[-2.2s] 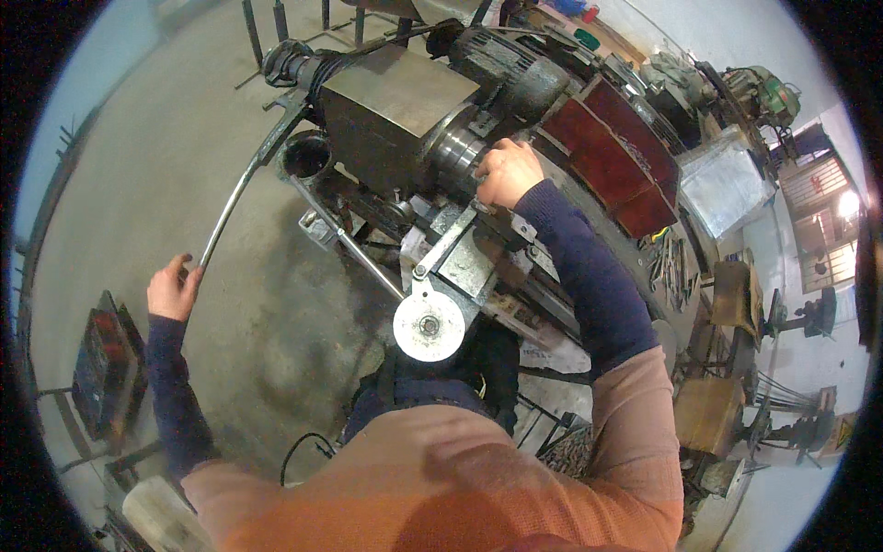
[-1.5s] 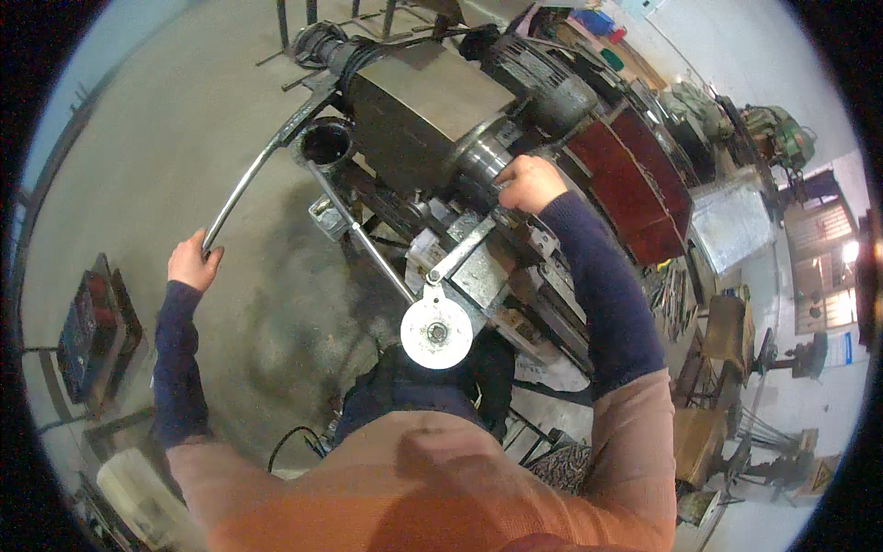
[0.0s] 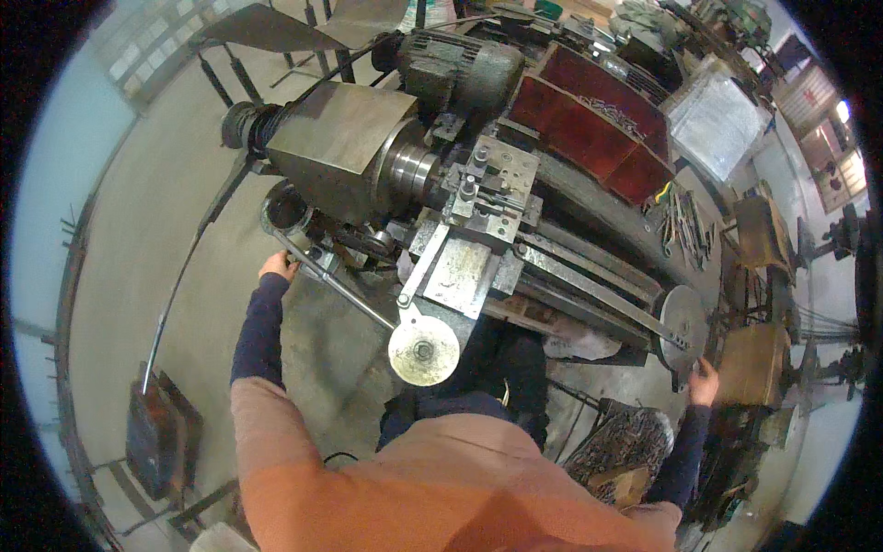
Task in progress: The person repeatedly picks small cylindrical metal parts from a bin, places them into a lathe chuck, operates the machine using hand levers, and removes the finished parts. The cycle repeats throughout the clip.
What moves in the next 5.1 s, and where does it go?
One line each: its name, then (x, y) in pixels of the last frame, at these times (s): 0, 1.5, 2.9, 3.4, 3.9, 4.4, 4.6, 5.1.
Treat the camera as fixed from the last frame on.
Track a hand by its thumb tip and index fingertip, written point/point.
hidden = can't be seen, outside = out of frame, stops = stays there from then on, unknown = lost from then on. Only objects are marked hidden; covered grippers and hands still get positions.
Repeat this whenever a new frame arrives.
long curved steel lever: (192, 254) (192, 254) (192, 254) (192, 254) (201, 251) (223, 268) stops
steel lever with large gray disc: hidden (679, 410) (697, 428) stops
small cylindrical metal part: hidden hidden hidden hidden hidden (456, 220) (457, 283) (479, 314)
left hand: (293, 261)/(285, 253) (300, 232)/(297, 237) (326, 258)/(314, 255) (288, 268)/(282, 257) (181, 291)/(181, 301) (243, 307)/(228, 308) (374, 275)/(377, 273) (462, 309)/(476, 319)
right hand: (693, 375)/(699, 359) (670, 439)/(676, 444) (659, 416)/(668, 407) (617, 253)/(614, 221) (440, 186)/(445, 176) (462, 237)/(464, 216) (475, 323)/(461, 294) (501, 355)/(481, 329)

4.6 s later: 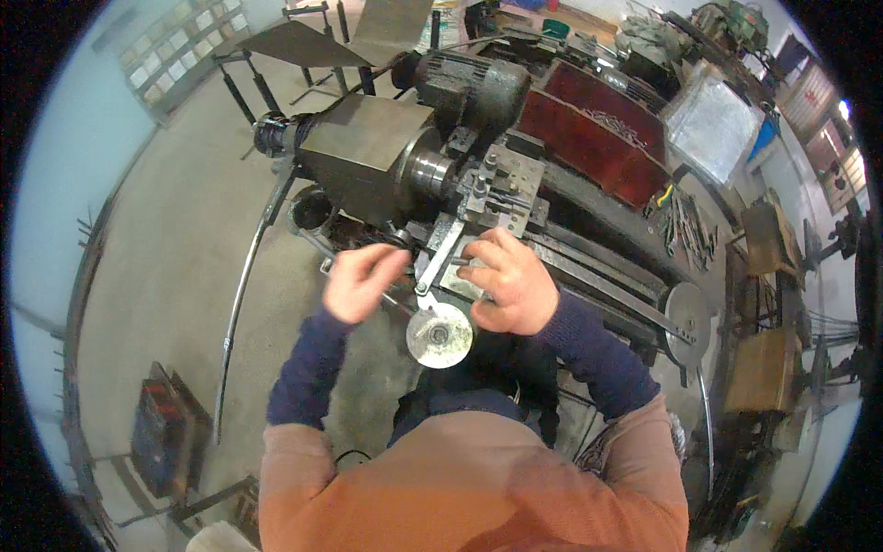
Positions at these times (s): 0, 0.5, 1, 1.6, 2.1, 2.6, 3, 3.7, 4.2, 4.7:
small cylindrical metal part: (468, 264) (487, 291) (496, 292) (503, 290) (626, 139) hidden hidden hidden hidden hidden
left hand: (394, 259)/(396, 260) (472, 288)/(486, 299) (482, 288)/(498, 303) (496, 287)/(500, 305) (416, 279)/(419, 278) (378, 263)/(372, 252) (365, 257)/(365, 245) (363, 254)/(360, 245) (369, 252)/(362, 245) (371, 254)/(367, 248)
right hand: (485, 301)/(471, 273) (508, 329)/(489, 301) (513, 330)/(498, 303) (504, 321)/(504, 305) (612, 185)/(614, 152) (664, 382)/(671, 365) (644, 490)/(647, 487) (617, 477)/(621, 480) (619, 482)/(625, 479) (624, 483)/(631, 481)

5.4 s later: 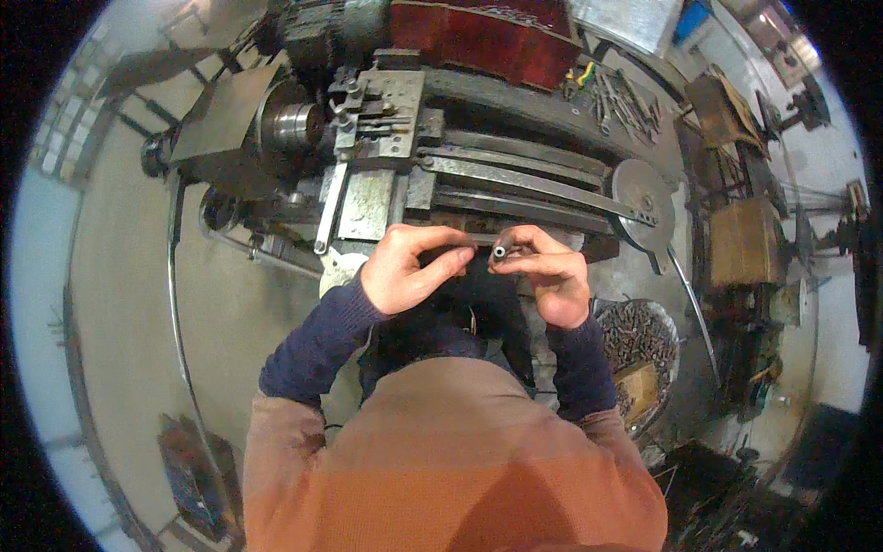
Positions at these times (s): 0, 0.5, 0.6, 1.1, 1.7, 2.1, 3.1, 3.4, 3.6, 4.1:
small cylindrical metal part: (499, 253) (487, 246) (486, 246) (485, 250) (481, 245) (478, 244) (453, 251) (437, 252) (416, 239) (328, 167)
left hand: (464, 255)/(467, 246) (471, 258)/(474, 258) (472, 258)/(476, 258) (474, 259)/(476, 253) (472, 254)/(473, 257) (466, 247)/(469, 263) (435, 248)/(453, 265) (434, 254)/(432, 253) (410, 244)/(418, 254) (264, 227)/(269, 222)
right hand: (527, 295)/(501, 267) (519, 293)/(491, 263) (522, 295)/(490, 262) (528, 304)/(488, 264) (515, 300)/(486, 261) (497, 294)/(481, 256) (478, 301)/(453, 261) (465, 292)/(439, 258) (448, 287)/(417, 255) (368, 191)/(340, 178)

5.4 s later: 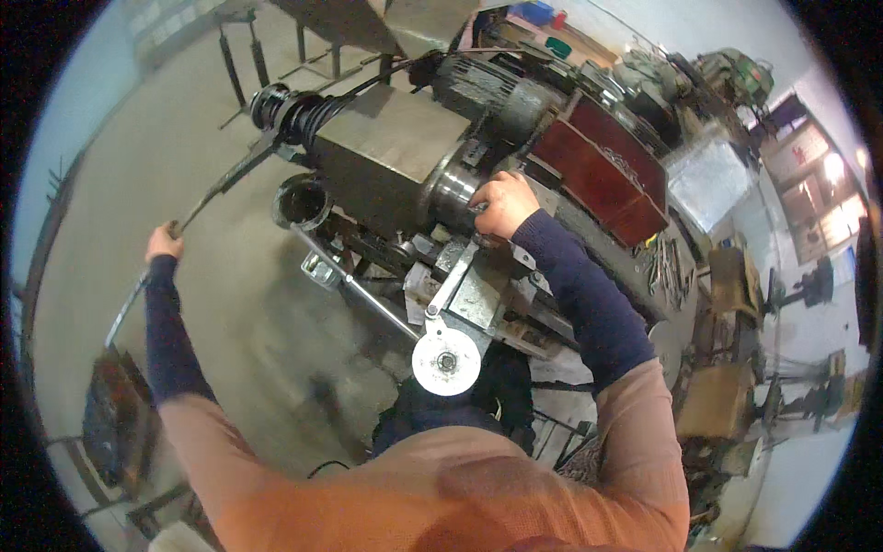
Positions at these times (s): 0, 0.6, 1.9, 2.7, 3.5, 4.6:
long curved steel lever: (182, 226) (266, 230) stops
short steel lever with pale disc: (355, 286) (355, 286) (419, 290) (360, 283) stops
steel lever with large gray disc: hidden hidden (647, 449) (678, 434) (689, 439) (689, 439)
lathe carriage with tool block: (531, 200) (531, 200) (546, 224) (543, 225) (561, 223) (561, 223)
left hand: (179, 237)/(174, 229) (300, 257)/(296, 252) (313, 236)/(309, 236) (288, 235)/(287, 238) (309, 269)/(298, 259) (285, 285)/(270, 282)
right hand: (492, 220)/(486, 206) (659, 391)/(666, 377) (633, 477)/(638, 484) (649, 445)/(671, 439) (653, 365)/(661, 346) (501, 276)/(500, 256)

